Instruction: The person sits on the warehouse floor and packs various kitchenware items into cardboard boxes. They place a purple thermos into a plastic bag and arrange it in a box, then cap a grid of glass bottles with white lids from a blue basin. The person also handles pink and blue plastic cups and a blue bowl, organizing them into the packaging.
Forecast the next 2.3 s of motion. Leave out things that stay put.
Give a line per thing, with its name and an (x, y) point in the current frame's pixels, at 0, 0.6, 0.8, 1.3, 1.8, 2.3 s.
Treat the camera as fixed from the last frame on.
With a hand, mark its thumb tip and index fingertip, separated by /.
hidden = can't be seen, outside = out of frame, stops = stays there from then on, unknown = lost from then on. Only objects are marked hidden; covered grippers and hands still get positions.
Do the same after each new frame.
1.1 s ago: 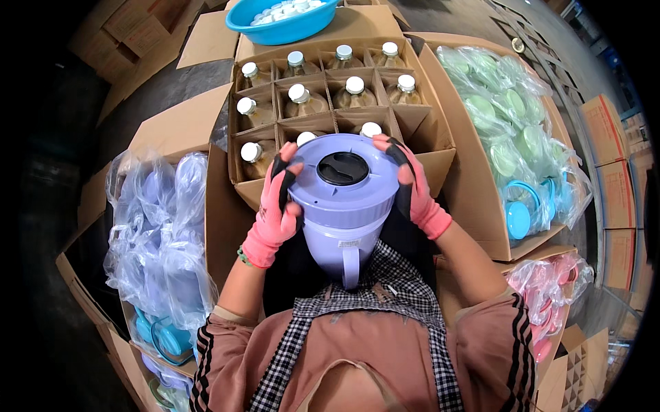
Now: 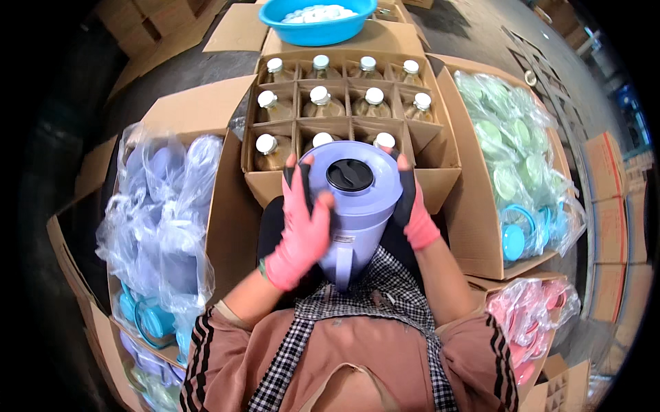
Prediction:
purple thermos jug: (348, 209) (352, 205) (338, 208) (359, 210) (356, 222) (352, 222)
left hand: (330, 192)/(312, 156) (311, 163)/(310, 148) (303, 157)/(300, 145) (341, 183)/(323, 153) (331, 161)/(356, 167) (335, 165)/(355, 162)
right hand: (417, 159)/(392, 149) (430, 152)/(404, 148) (415, 172)/(386, 163) (421, 146)/(399, 144) (404, 201)/(386, 195) (371, 186)/(380, 187)

